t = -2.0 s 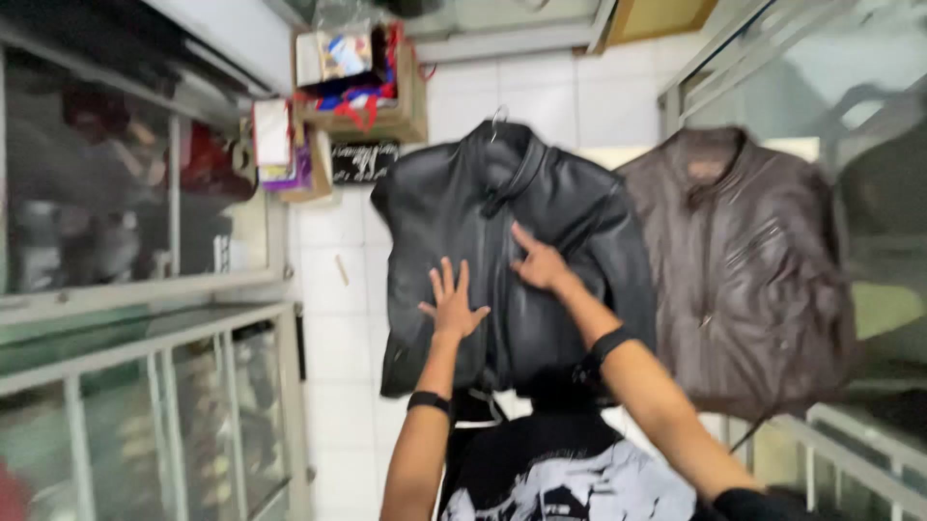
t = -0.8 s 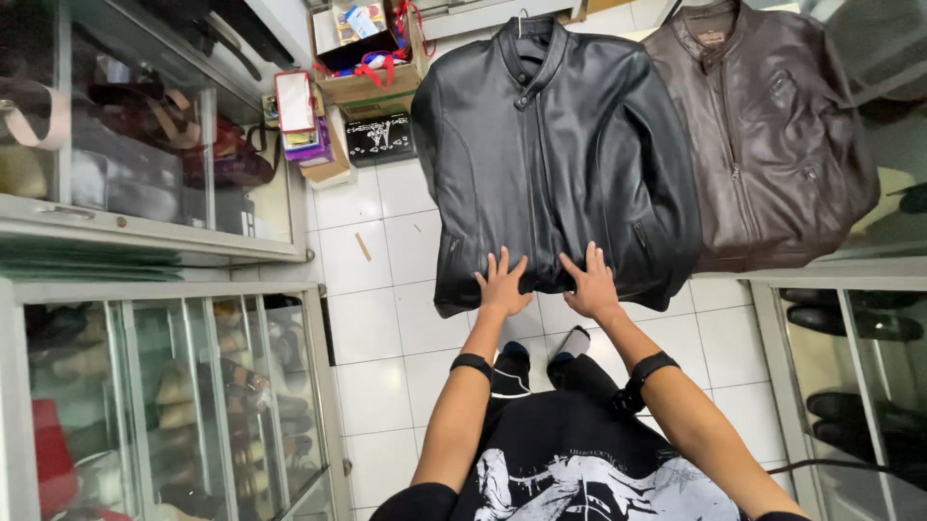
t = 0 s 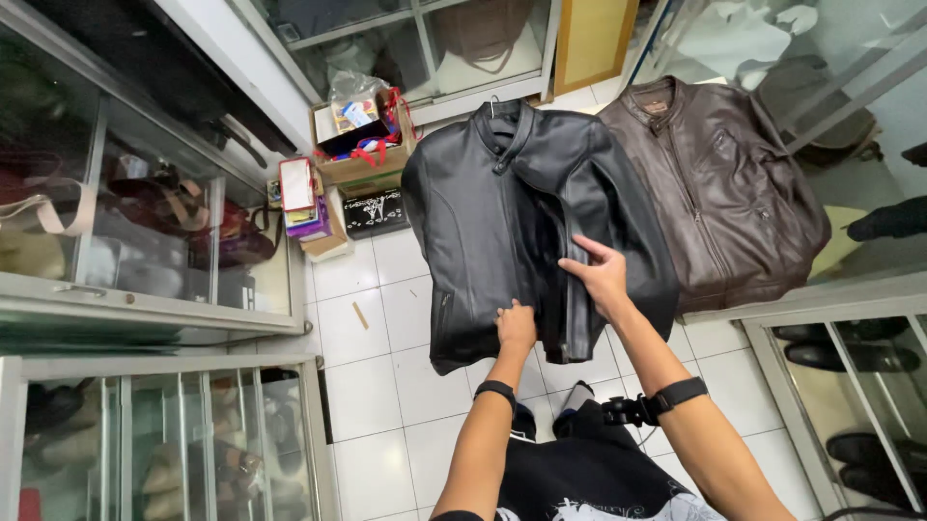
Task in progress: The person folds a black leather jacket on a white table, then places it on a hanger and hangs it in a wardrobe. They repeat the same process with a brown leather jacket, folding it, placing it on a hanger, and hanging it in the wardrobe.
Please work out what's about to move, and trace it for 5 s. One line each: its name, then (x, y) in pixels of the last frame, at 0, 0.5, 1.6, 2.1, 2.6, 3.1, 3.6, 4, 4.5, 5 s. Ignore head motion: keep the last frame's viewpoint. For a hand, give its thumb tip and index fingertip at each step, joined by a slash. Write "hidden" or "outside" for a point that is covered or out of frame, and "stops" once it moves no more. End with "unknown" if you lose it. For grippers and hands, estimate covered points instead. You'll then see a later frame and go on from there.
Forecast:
left hand: (527, 321)/(527, 313) (518, 305)/(522, 296) (495, 262)/(524, 263) (550, 331)/(535, 271) (515, 254)/(508, 228) (521, 270)/(522, 241) (530, 263)/(524, 251) (537, 273)/(534, 261) (519, 270)/(520, 260) (531, 287)/(529, 277)
right hand: (562, 264)/(573, 236) (591, 296)/(594, 260) (534, 293)/(546, 255) (551, 246)/(558, 219) (525, 334)/(539, 235) (527, 290)/(525, 254) (544, 279)/(542, 266) (541, 284)/(537, 267) (559, 267)/(554, 256) (552, 282)/(549, 272)

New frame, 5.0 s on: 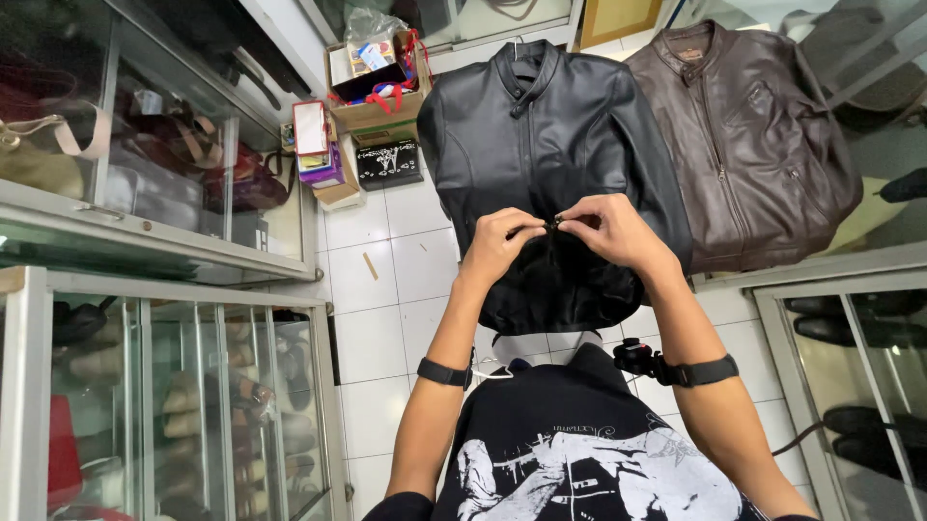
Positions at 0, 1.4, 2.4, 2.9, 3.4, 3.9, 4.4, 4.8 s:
left hand: (542, 231)/(541, 220) (546, 238)/(547, 230) (549, 235)/(551, 226) (550, 233)/(550, 226) (551, 230)/(551, 223) (546, 225)/(547, 218) (531, 241)/(535, 234) (519, 270)/(506, 288)
right hand: (564, 226)/(562, 217) (563, 233)/(561, 222) (566, 231)/(563, 220) (564, 229)/(563, 218) (564, 229)/(562, 220) (561, 213)/(559, 223) (543, 227)/(542, 230) (536, 257)/(533, 260)

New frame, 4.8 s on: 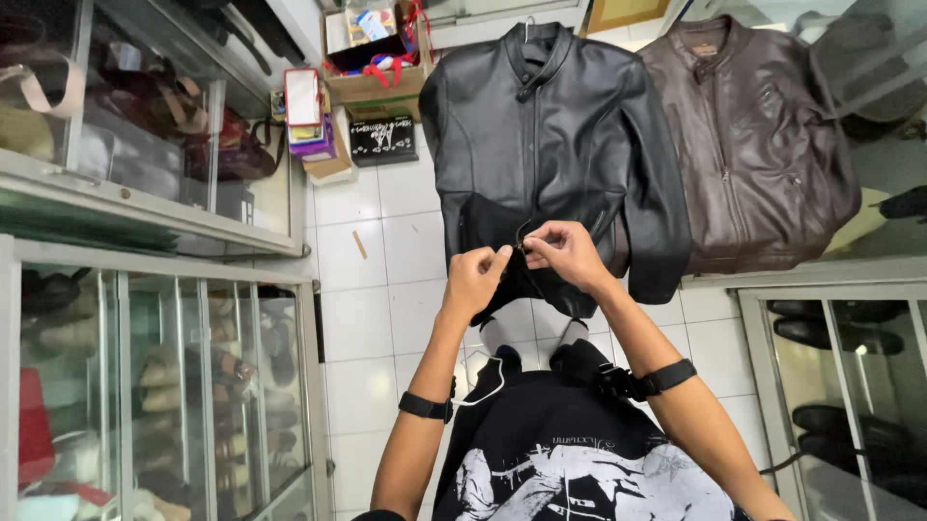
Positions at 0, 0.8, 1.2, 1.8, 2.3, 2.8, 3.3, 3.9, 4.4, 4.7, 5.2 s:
black leather jacket on a hanger: (543, 166) (531, 173) (515, 183) (517, 199) (522, 201) (529, 194) stops
left hand: (512, 252)/(497, 269) (495, 291)/(497, 298) (489, 299)/(493, 309) (489, 300)/(502, 315) (482, 301)/(497, 317) (498, 300)/(502, 307) (508, 299)/(511, 302) (510, 293)/(517, 299) (509, 295)/(520, 298) (513, 297)/(520, 302) (519, 298)/(520, 305)
right hand: (529, 240)/(526, 243) (506, 289)/(510, 288) (500, 296)/(504, 294) (499, 306)/(501, 305) (494, 318)/(500, 312) (505, 320)/(506, 314) (522, 322)/(521, 319) (528, 319)/(529, 313) stops

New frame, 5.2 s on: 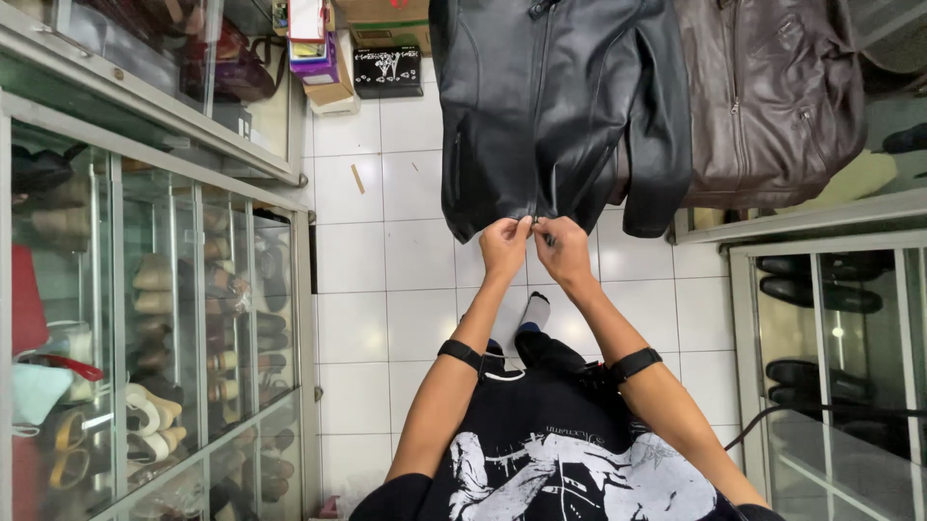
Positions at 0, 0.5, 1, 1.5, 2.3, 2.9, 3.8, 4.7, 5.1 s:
left hand: (527, 216)/(527, 225) (519, 222)/(520, 225) (516, 222)/(516, 234) (513, 220)/(519, 238) (518, 221)/(517, 242) (525, 240)/(529, 259) (535, 226)/(537, 224) (552, 196)/(533, 201) (534, 216)/(516, 220)
right hand: (535, 229)/(536, 224) (531, 222)/(529, 219) (524, 218)/(524, 216) (520, 215)/(519, 213) (525, 212)/(527, 211) (533, 233)/(534, 220) (550, 211)/(547, 206) (551, 185)/(552, 179) (549, 136)/(551, 132)

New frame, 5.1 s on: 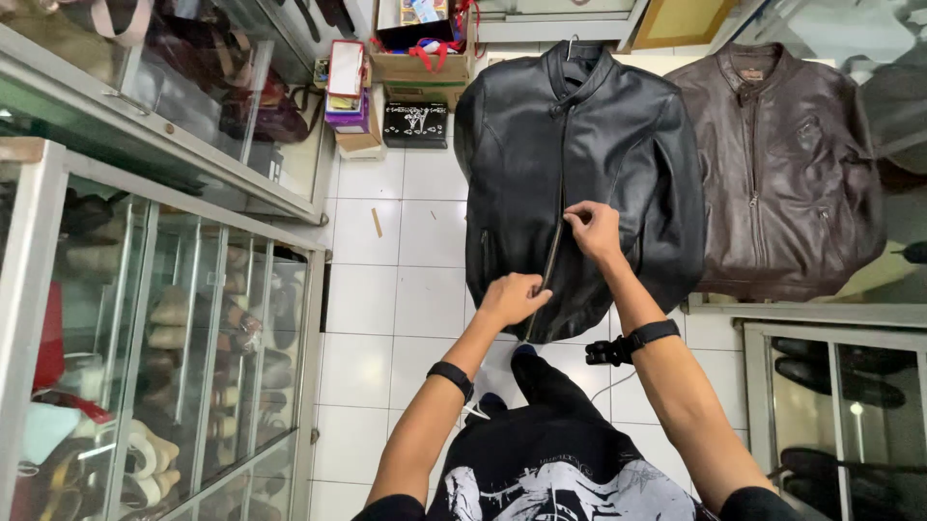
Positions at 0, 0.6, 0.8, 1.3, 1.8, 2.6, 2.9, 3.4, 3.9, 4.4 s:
black leather jacket on a hanger: (574, 191) (569, 178) (570, 179) (565, 170) (557, 178) (547, 156) (552, 152) (578, 147) (582, 127) (577, 128)
left hand: (549, 289)/(531, 291) (555, 224)/(540, 230) (542, 235)/(528, 241) (551, 179)/(536, 181) (542, 177)/(524, 181) (539, 140)/(524, 147) (533, 111)/(524, 116) (521, 89)/(521, 54) (509, 78)/(503, 45) (567, 67)/(544, 54)
right hand: (567, 213)/(569, 209) (562, 192)/(562, 187) (557, 165)/(557, 161) (551, 162)/(550, 157) (548, 127)/(549, 125) (549, 90)/(551, 86) (557, 87)/(560, 84) (570, 44)/(581, 47) (602, 4)/(597, 6) outside

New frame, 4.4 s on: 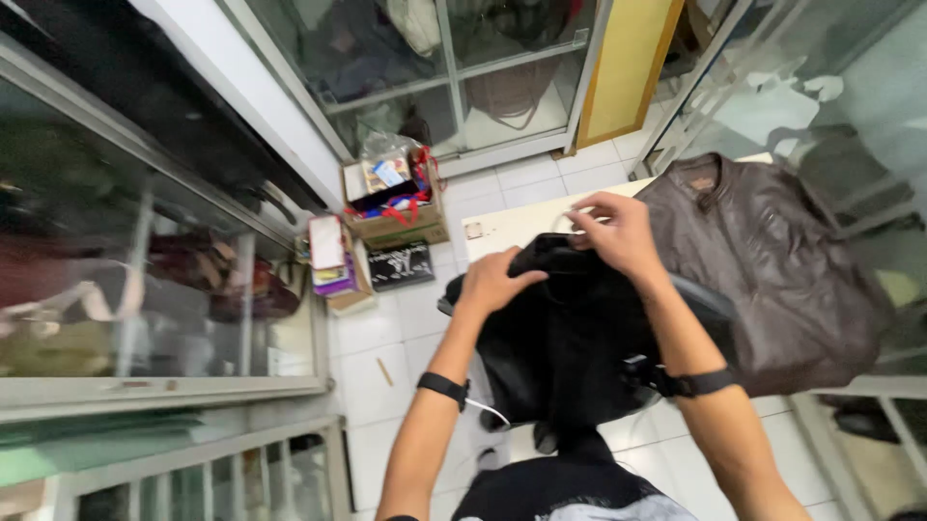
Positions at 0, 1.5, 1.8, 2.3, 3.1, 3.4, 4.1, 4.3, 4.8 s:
black leather jacket on a hanger: (572, 336) (793, 511) (901, 513) outside outside outside outside outside outside
left hand: (546, 277)/(521, 259) outside outside outside outside outside outside outside outside
right hand: (571, 216)/(572, 213) outside outside outside outside outside outside outside outside

